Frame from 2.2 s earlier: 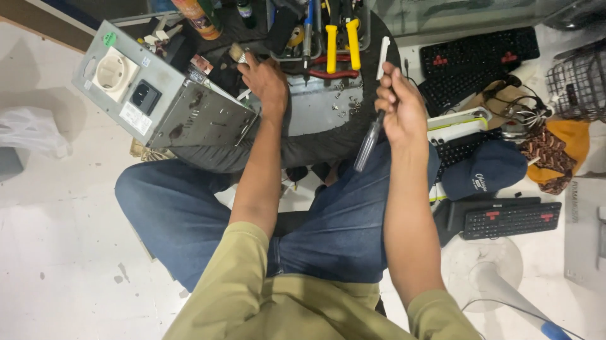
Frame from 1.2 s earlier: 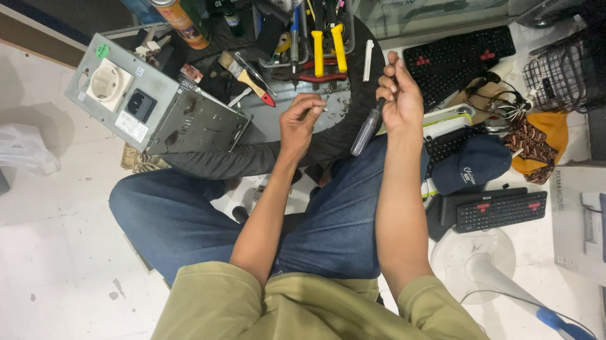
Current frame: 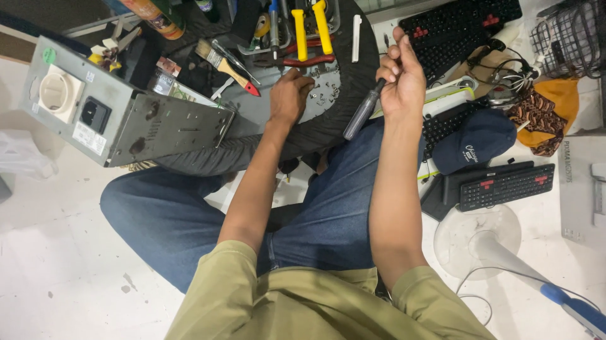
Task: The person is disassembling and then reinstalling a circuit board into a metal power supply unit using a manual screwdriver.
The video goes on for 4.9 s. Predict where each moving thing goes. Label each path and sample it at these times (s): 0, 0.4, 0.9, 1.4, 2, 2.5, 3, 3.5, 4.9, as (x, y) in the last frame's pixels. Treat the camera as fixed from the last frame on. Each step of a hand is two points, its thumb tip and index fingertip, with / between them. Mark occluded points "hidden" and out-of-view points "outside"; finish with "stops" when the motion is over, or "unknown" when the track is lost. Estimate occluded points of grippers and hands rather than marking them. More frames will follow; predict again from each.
dark-handled screwdriver: (377, 91) (376, 90) (375, 89) (382, 89) (385, 87) (385, 87) (383, 86) (383, 86) (364, 120)
left hand: (312, 85)/(312, 81) (311, 86)/(315, 80) (313, 86)/(314, 85) (318, 81)/(318, 84) (308, 83)/(324, 66) (324, 88)/(334, 80) (324, 105)/(335, 96) (333, 101)/(333, 87) (231, 157)/(234, 147)
right hand: (405, 38)/(397, 30) (406, 38)/(397, 30) (405, 36)/(396, 29) (415, 37)/(409, 27) (421, 37)/(414, 26) (421, 37)/(414, 26) (419, 37)/(412, 26) (419, 37)/(411, 26) (345, 63)/(349, 63)

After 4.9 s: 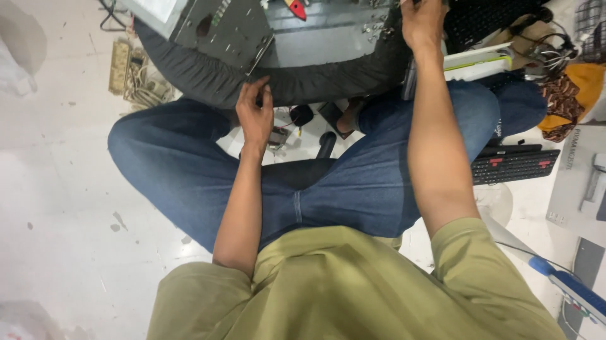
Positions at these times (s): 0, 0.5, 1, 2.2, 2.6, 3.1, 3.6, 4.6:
left hand: (265, 88)/(269, 77) (272, 88)/(276, 79) (273, 85)/(276, 78) (274, 85)/(276, 78) (274, 86)/(275, 77) (321, 79)/(316, 58) (330, 98)/(325, 89) (358, 33)/(360, 27)
right hand: outside (384, 25)/(382, 21) (377, 39)/(376, 33) (370, 38)/(372, 40) (380, 29)/(379, 32) (324, 71)/(322, 71) (327, 89)/(323, 94) (383, 27)/(386, 37)

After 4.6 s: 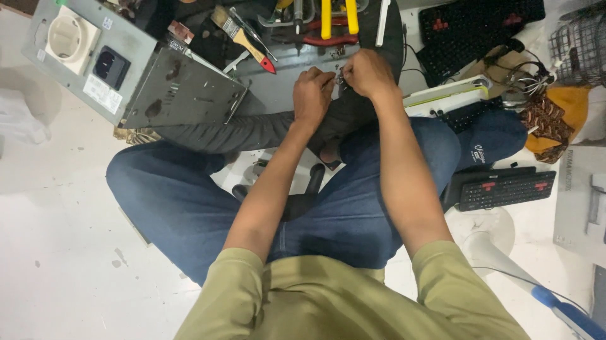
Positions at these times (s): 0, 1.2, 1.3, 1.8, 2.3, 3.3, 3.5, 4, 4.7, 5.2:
gray metal power supply unit: (134, 68) (134, 68) (134, 68) (134, 68) (134, 68) (134, 68) (134, 68) (134, 68) (115, 59) (106, 45)
small metal screw: hidden (331, 46) (316, 59) (311, 64) (313, 65) (332, 50) (342, 46) (294, 73) (176, 70) (192, 72)
left hand: (332, 80)/(334, 74) (300, 68)/(306, 67) (298, 67)/(301, 66) (289, 67)/(295, 63) (291, 68)/(297, 63) (312, 63)/(316, 64) (332, 77)/(333, 72) (265, 138)/(265, 132) (102, 91)/(91, 60) (108, 96)/(78, 60)
right hand: (354, 73)/(356, 84) (333, 47)/(334, 45) (320, 60)/(320, 56) (310, 64)/(312, 60) (313, 67)/(315, 61) (332, 49)/(335, 43) (342, 48)/(348, 42) (292, 75)/(298, 68) (176, 73)/(180, 65) (188, 76)/(194, 71)

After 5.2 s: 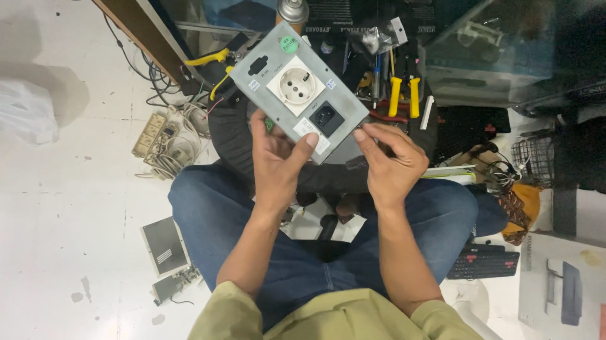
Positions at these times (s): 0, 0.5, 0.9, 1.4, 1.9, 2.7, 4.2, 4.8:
gray metal power supply unit: (299, 94) (301, 94) (300, 94) (300, 92) (299, 90) (304, 95) (306, 102) (311, 89)
dark-handled screwdriver: (362, 161) (362, 161) hidden hidden hidden (375, 160) (390, 136) (413, 101)
small metal screw: (361, 127) (363, 128) (362, 128) (362, 127) (369, 115) hidden hidden hidden
left hand: (317, 133)/(281, 100) (318, 135)/(282, 101) (317, 134)/(283, 101) (315, 133)/(281, 99) (317, 133)/(281, 98) (323, 129)/(286, 97) (320, 121)/(276, 89) (318, 119)/(282, 86)
right hand: (354, 130)/(365, 127) (355, 126)/(369, 124) (359, 132)/(365, 126) (362, 129)/(365, 125) (372, 120)/(357, 138) (385, 155)/(390, 144) (372, 164)/(378, 147) (371, 125)/(393, 106)

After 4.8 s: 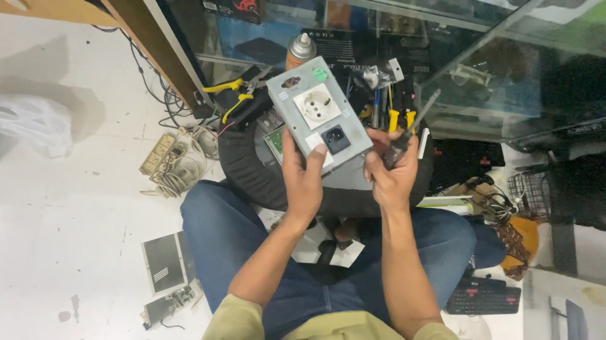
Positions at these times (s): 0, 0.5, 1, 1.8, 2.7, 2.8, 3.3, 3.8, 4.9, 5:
gray metal power supply unit: (317, 118) (318, 118) (319, 124) (320, 122) (315, 125) (316, 125) (314, 131) stops
dark-handled screwdriver: (409, 132) (408, 137) (408, 133) (400, 126) (382, 99) (384, 97) (379, 99) (389, 103) (377, 131) (377, 132)
left hand: (323, 144)/(292, 114) (325, 150)/(297, 119) (340, 160)/(323, 127) (347, 167)/(331, 145) (298, 170)/(270, 146) (269, 168)/(256, 150) (263, 109)/(320, 88) (316, 132)/(328, 87) (318, 142)/(328, 101) (317, 148)/(327, 104)
right hand: (370, 151)/(391, 136) (369, 150)/(391, 140) (373, 147)/(389, 136) (370, 145)/(386, 131) (360, 125)/(356, 116) (360, 123)/(355, 116) (356, 124)/(352, 118) (375, 128)/(357, 117) (331, 182)/(367, 121) (323, 186)/(369, 122)

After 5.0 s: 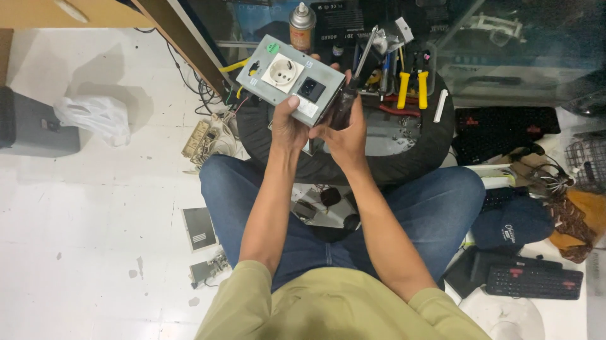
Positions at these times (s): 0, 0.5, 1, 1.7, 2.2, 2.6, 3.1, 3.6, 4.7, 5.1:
dark-handled screwdriver: (354, 81) (367, 79) (367, 78) (368, 75) (365, 72) (366, 71) (386, 93) (391, 122) (393, 120) (387, 119)
left hand: (293, 97)/(304, 59) (302, 127)/(318, 59) (319, 137)/(326, 67) (328, 144)/(319, 93) (328, 143)/(322, 94) (324, 141)/(315, 88) (322, 137)/(316, 87) stops
right hand: (306, 136)/(348, 74) (332, 111)/(350, 77) (333, 108)/(352, 75) (329, 109)/(346, 81) (325, 107)/(341, 83) (325, 106)/(342, 82) (391, 118)/(394, 92) (402, 136)/(398, 121) (410, 129)/(405, 118) (401, 151)/(412, 123)

